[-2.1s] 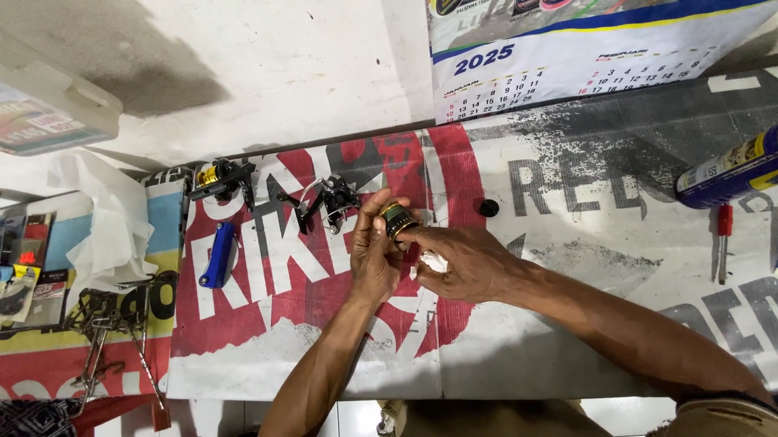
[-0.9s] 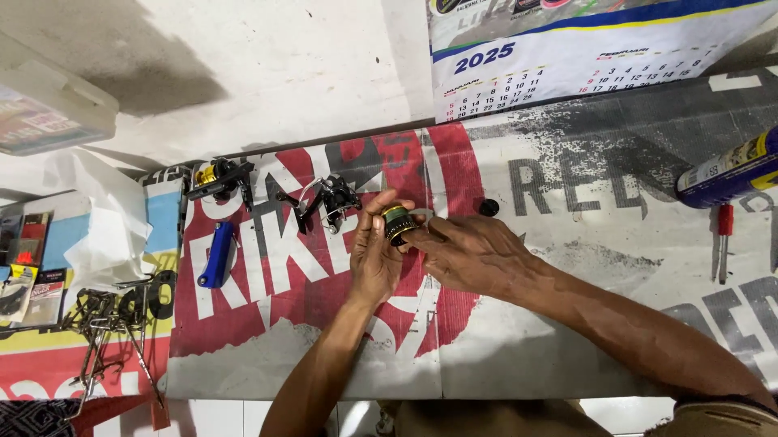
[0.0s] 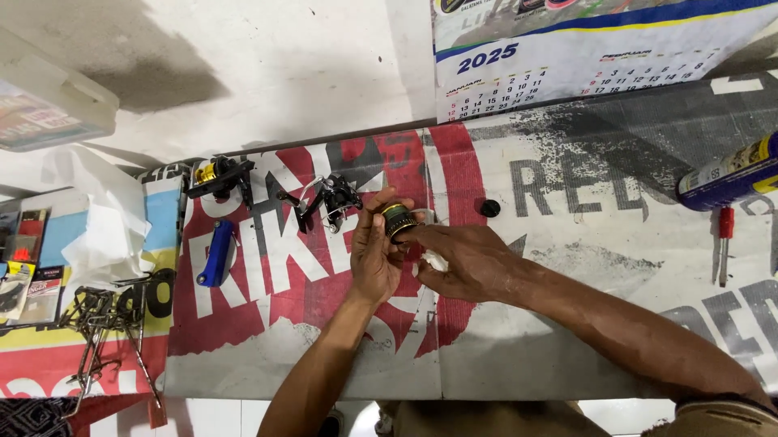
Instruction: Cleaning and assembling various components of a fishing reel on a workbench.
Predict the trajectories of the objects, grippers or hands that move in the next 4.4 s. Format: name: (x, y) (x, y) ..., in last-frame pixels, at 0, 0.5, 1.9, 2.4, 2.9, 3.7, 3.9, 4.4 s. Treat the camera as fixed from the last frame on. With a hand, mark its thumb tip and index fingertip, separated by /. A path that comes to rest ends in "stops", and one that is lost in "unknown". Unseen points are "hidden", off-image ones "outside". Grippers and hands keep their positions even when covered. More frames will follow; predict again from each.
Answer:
crumpled white tissue: (432, 259) (431, 257) (435, 253) (438, 254) (435, 246) (436, 250) (437, 248) (439, 242)
right hand: (420, 265)/(398, 239) (418, 265)/(397, 234) (421, 259)/(401, 235) (416, 267)/(397, 233) (424, 248)/(406, 223) (419, 254)/(407, 230) (415, 251)/(400, 233) (417, 246)/(407, 233)

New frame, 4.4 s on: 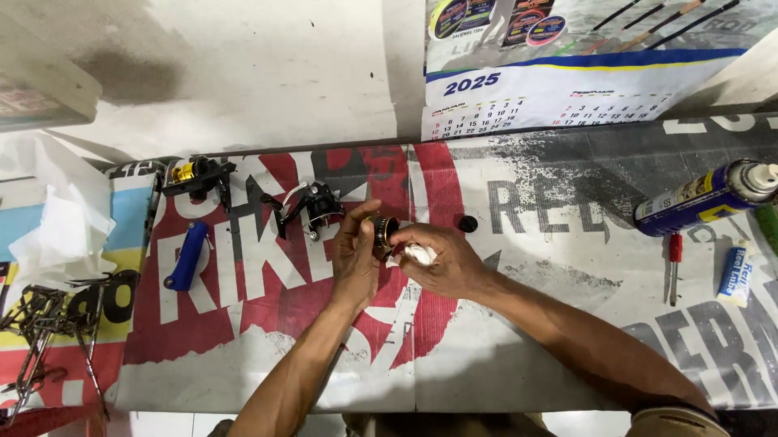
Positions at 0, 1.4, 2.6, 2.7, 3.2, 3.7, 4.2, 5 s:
black and gold reel spool with green line: (385, 234) (394, 240) (403, 243) (402, 245) (402, 244) (401, 240) (391, 230) (401, 228)
crumpled white tissue: (419, 254) (433, 268) (434, 256) (437, 262) (438, 243) (437, 236) (441, 227) (452, 216)
left hand: (364, 223)/(374, 202) (407, 255)/(390, 224) (409, 259)/(377, 221) (409, 259)/(381, 226) (394, 251)/(400, 249) (401, 257)/(393, 230) (389, 244)/(384, 226) (402, 245)/(390, 214)
right hand: (398, 257)/(389, 244) (417, 249)/(412, 252) (410, 239)/(406, 240) (406, 237)/(407, 238) (423, 233)/(411, 224) (414, 235)/(410, 219) (427, 214)/(424, 194) (449, 196)/(462, 193)

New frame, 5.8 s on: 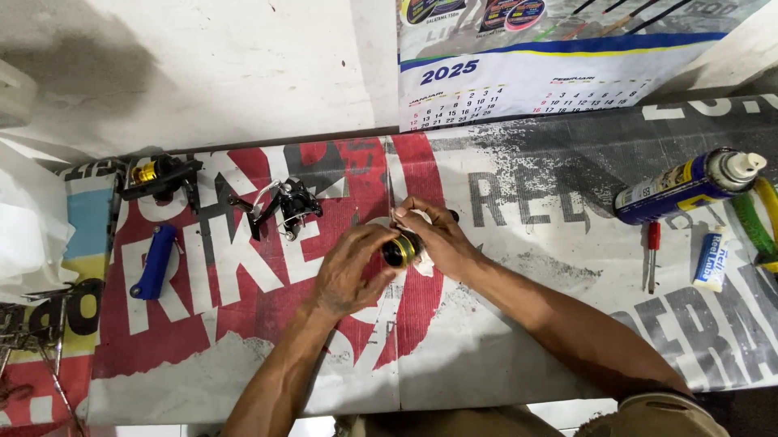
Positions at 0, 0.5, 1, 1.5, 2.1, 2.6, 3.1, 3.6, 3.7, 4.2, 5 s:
black and gold reel spool with green line: (400, 249) (375, 242) (370, 236) (366, 242) (358, 255) (340, 239) (344, 238) (367, 250) (367, 251) (365, 248) (342, 248)
crumpled white tissue: (423, 261) (423, 225) (427, 229) (406, 251) (394, 272) (404, 239) (412, 227) (375, 237) (384, 246) (373, 234) (395, 241)
left hand: (393, 263)/(391, 233) (387, 252)/(373, 225) (380, 250)/(372, 216) (378, 256)/(377, 221) (337, 250)/(365, 240) (307, 228)/(350, 227) (324, 227)/(357, 223) (349, 232)/(381, 233) (354, 233)/(386, 236) (346, 236)/(370, 234) (302, 220)/(355, 235)
right hand: (398, 211)/(394, 220) (409, 212)/(410, 209) (407, 228)/(415, 223) (388, 249)/(380, 243) (370, 279)/(358, 265) (399, 220)/(397, 218) (416, 208)/(398, 189) (382, 250)/(370, 246) (380, 255)/(376, 246) (385, 251)/(371, 242) (385, 234)/(385, 216)

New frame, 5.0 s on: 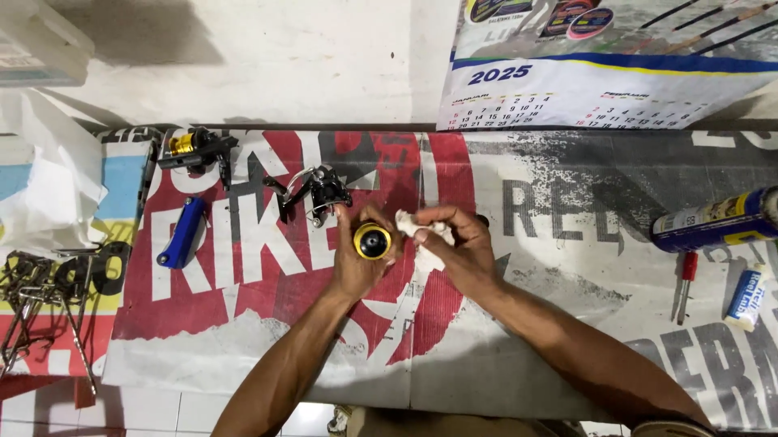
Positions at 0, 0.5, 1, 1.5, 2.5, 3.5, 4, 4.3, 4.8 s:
black and gold reel spool with green line: (372, 242) (378, 242) (393, 254) (393, 261) (397, 262) (400, 242) (397, 232) (386, 217) (405, 234)
crumpled white tissue: (425, 240) (401, 245) (423, 266) (419, 281) (429, 255) (415, 237) (430, 257) (450, 218) (428, 244)
left hand: (336, 209)/(386, 230) (336, 211)/(393, 231) (369, 225)/(397, 237) (373, 249)/(398, 246) (388, 256)/(415, 208) (384, 246)/(410, 225) (392, 251)/(390, 202) (395, 235)/(373, 197) (392, 241)/(408, 212)
right hand: (418, 233)/(419, 214) (410, 258)/(405, 252) (406, 265)/(402, 264) (400, 260)/(407, 250) (409, 260)/(404, 243) (422, 251)/(410, 254) (421, 231)/(422, 206) (457, 193)/(454, 186) (411, 257)/(410, 217)

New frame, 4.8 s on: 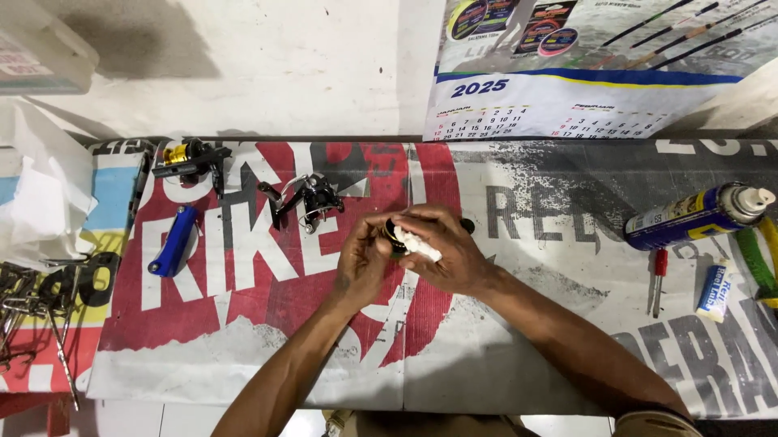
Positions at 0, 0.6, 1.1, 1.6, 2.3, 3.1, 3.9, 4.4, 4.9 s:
black and gold reel spool with green line: (395, 234) (391, 257) (399, 253) (409, 250) (420, 240) (409, 248) hidden hidden hidden
crumpled white tissue: (417, 244) (391, 243) (398, 236) (436, 222) (422, 217) (441, 261) (436, 205) (433, 239) (448, 222)
left hand: (383, 241)/(397, 214) (372, 230)/(398, 208) (384, 243)/(387, 208) (386, 237)/(391, 203) (407, 238)/(405, 198) (389, 224)/(402, 186) (421, 226)/(430, 182) (421, 236)/(439, 200) (425, 221)/(436, 178)
right hand: (401, 257)/(399, 218) (387, 278)/(377, 242) (399, 247)/(392, 224) (438, 245)/(438, 187) (445, 222)/(419, 218) (461, 295)/(436, 243) (436, 215)/(421, 196) (438, 208)/(415, 235) (443, 225)/(435, 241)

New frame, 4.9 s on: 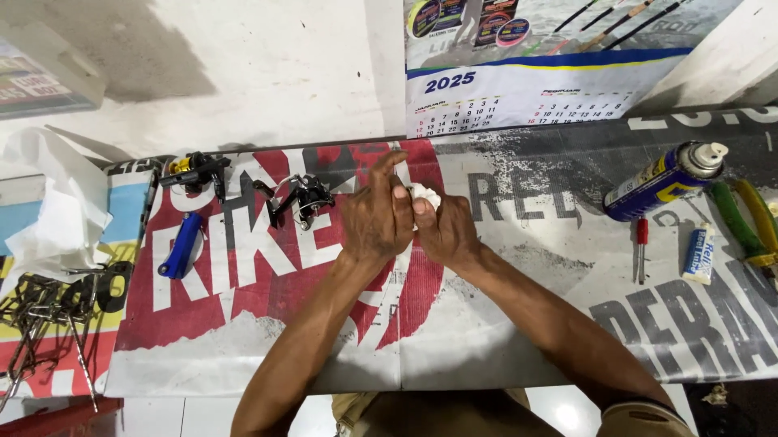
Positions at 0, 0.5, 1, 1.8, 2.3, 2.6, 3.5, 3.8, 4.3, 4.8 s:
black and gold reel spool with green line: hidden (409, 203) (377, 188) (378, 194) (396, 210) (442, 255) (461, 214) (454, 217) (439, 220) (393, 234)
crumpled white tissue: (424, 198) (422, 202) (491, 183) (521, 180) (478, 220) (469, 253) (486, 223) (478, 225) (463, 225) (413, 240)
small dark reel knob: hidden hidden hidden hidden hidden (378, 237) (378, 237) (381, 237) (385, 251) (386, 250)
left hand: (398, 192)/(406, 154) (391, 181)/(402, 153) (346, 169)/(393, 163) (358, 181)/(393, 190) (374, 197)/(412, 203) (431, 241)/(443, 248) (364, 249)/(371, 226) (377, 245)/(382, 233) (388, 257)/(385, 244) (390, 259)/(390, 216)
right hand: (418, 198)/(417, 219) (416, 221)/(418, 186) (469, 180)/(480, 191) (500, 173)/(499, 166) (453, 211)/(449, 212) (443, 276)/(438, 232) (459, 226)/(461, 195) (452, 230)/(454, 198) (439, 231)/(438, 202) (393, 247)/(381, 221)

